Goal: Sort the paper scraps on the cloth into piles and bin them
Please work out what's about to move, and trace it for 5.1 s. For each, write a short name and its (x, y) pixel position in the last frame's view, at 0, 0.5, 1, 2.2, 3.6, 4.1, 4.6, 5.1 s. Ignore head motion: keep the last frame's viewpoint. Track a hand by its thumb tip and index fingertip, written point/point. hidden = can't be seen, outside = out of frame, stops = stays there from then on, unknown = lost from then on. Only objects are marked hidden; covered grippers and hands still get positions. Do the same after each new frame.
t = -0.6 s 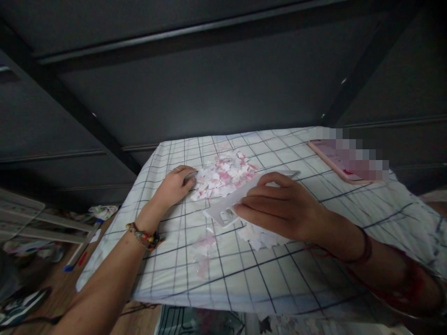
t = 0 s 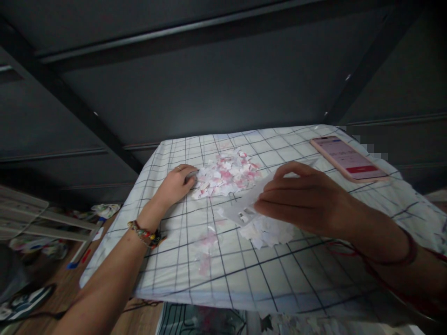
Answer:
translucent plastic card: (250, 200) (276, 201) (274, 196) (264, 186) (249, 190) (236, 188) (227, 189) (228, 190)
right hand: (264, 208)/(259, 212) (300, 181)/(286, 201) (297, 174)/(286, 192) (289, 172)/(276, 182) (275, 185)/(258, 192) (260, 191)/(246, 197) (243, 200)/(237, 201) (242, 200)/(235, 202)

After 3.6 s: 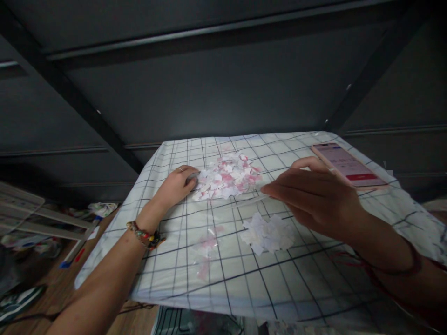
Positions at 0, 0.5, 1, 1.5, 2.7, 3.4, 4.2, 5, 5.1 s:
translucent plastic card: (253, 195) (240, 192) (232, 193) (232, 194) (251, 195) (266, 187) (265, 180) (254, 190) (254, 187)
left hand: (195, 178)/(201, 175) (196, 179)/(201, 174) (195, 177)/(201, 173) (195, 178)/(200, 174) (194, 178)/(201, 174) (209, 189)/(213, 175) stops
right hand: (279, 191)/(262, 196) (264, 195)/(251, 201) (247, 204)/(241, 205) (246, 204)/(239, 205) (276, 194)/(264, 199) (289, 180)/(275, 188) (289, 177)/(272, 181) (276, 191)/(261, 198) (278, 187)/(261, 193)

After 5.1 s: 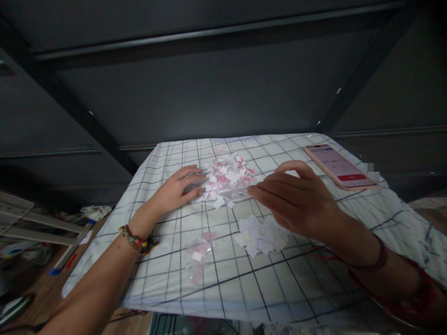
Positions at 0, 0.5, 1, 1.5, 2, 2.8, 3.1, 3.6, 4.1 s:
translucent plastic card: (244, 191) (242, 195) (253, 199) (253, 199) (262, 196) (249, 213) (252, 210) (254, 195) (256, 193)
small clump of white paper scraps: (219, 202) (217, 212) (216, 216) stops
right hand: (268, 191)/(250, 197) (264, 194)/(251, 201) (279, 196)/(262, 203) (281, 197)/(264, 204) (287, 190)/(270, 198) (274, 212)/(258, 222) (278, 211)/(261, 221) (278, 195)/(263, 200) (280, 187)/(264, 195)

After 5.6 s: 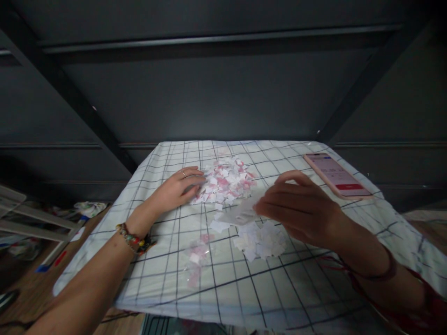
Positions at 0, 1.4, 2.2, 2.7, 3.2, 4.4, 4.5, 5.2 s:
translucent plastic card: (247, 208) (246, 208) (253, 204) (253, 206) (254, 205) (250, 200) (248, 203) (243, 211)
left hand: (199, 187)/(206, 182) (199, 187)/(207, 183) (199, 187)/(207, 183) (201, 189)/(209, 186) (207, 195)/(211, 196) (202, 191)/(209, 190) stops
right hand: (272, 207)/(259, 214) (271, 207)/(257, 216) (281, 203)/(263, 209) (279, 204)/(262, 212) (279, 204)/(263, 211) (277, 199)/(258, 205) (277, 200)/(259, 208) (269, 211)/(254, 218)

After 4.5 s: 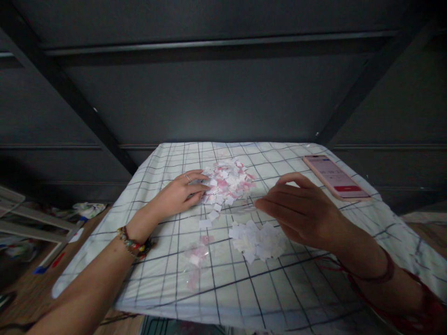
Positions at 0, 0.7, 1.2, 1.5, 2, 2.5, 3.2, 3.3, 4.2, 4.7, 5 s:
translucent plastic card: (248, 205) (243, 213) (254, 215) (253, 207) (254, 206) (253, 202) (236, 215) (240, 213) (260, 212) (278, 190) (278, 189)
white paper scrap: (205, 224) (205, 224) (205, 224) (205, 224) (205, 224) (205, 224) (215, 231) (217, 232) hidden hidden hidden
pink paper scrap: hidden hidden hidden hidden hidden hidden hidden hidden hidden (252, 202) (242, 217)
right hand: (276, 203)/(259, 210) (269, 213)/(254, 220) (282, 212)/(264, 218) (283, 206)/(262, 211) (282, 206)/(263, 211) (277, 204)/(262, 207) (257, 216)/(248, 222) (262, 212)/(254, 220) (280, 198)/(272, 211) (296, 180)/(288, 191) (298, 184)/(284, 190)

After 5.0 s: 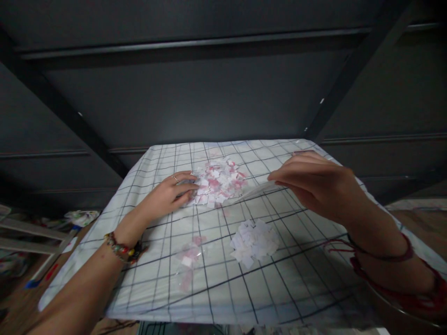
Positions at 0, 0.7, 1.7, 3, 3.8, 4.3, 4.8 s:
translucent plastic card: (261, 186) (246, 195) (245, 193) (250, 192) (244, 204) (243, 200) (239, 198)
pink paper scrap: (225, 214) (225, 214) (225, 214) (225, 214) (213, 222) (209, 224) (209, 224)
left hand: (191, 192)/(200, 190) (192, 192)/(201, 190) (193, 192)/(200, 189) (191, 192)/(200, 190) (192, 193)/(201, 190) (192, 193)/(200, 190) (189, 183)/(187, 166)
right hand: (279, 180)/(267, 187) (263, 191)/(250, 197) (266, 189)/(253, 197) (273, 187)/(258, 191) (267, 198)/(251, 207) (264, 197)/(249, 203) (257, 196)/(245, 203)

